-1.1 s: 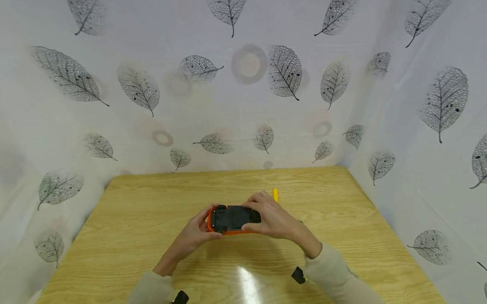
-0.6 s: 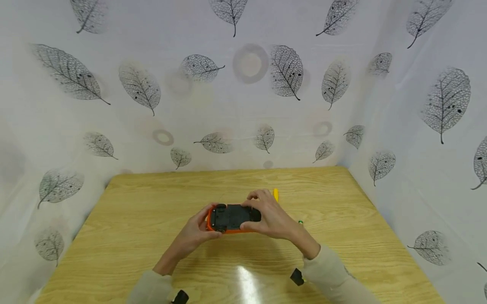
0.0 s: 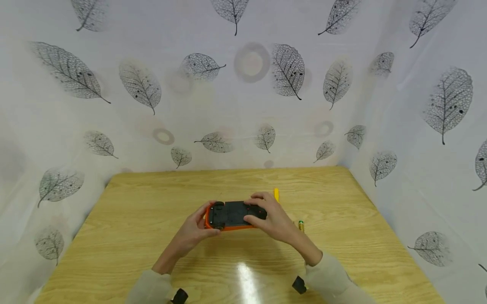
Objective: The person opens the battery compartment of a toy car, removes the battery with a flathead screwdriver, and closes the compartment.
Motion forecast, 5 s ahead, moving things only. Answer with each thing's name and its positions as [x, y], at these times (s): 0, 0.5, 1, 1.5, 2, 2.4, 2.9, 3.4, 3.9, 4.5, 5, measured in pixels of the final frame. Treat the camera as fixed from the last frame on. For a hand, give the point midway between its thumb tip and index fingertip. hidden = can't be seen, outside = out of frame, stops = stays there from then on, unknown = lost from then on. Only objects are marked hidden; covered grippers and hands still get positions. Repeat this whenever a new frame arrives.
left hand: [219, 216] [220, 217] [222, 218] [221, 217] [220, 215] [218, 215] [217, 216] [218, 217] [217, 217] [211, 205] [215, 208]
right hand: [244, 212] [244, 213] [245, 215] [245, 215] [258, 202] [260, 209] [259, 213] [259, 216] stops

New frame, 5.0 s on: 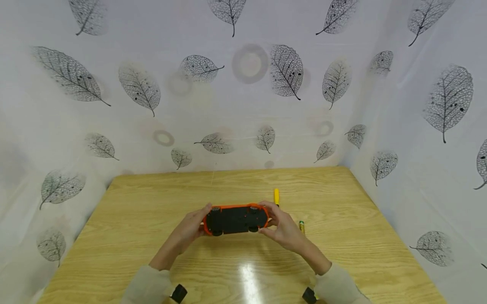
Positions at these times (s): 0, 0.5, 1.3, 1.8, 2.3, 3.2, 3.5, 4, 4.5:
orange toy car: [236, 220] [236, 217] [236, 213] [235, 212] [236, 209] [237, 207] [237, 210] [238, 214] [237, 218]
left hand: [215, 209] [214, 209] [214, 209] [214, 209] [215, 209] [214, 205] [215, 208] [217, 214] [218, 219]
right hand: [257, 219] [261, 208] [257, 211] [257, 212] [257, 210] [257, 208] [256, 210] [256, 216] [255, 220]

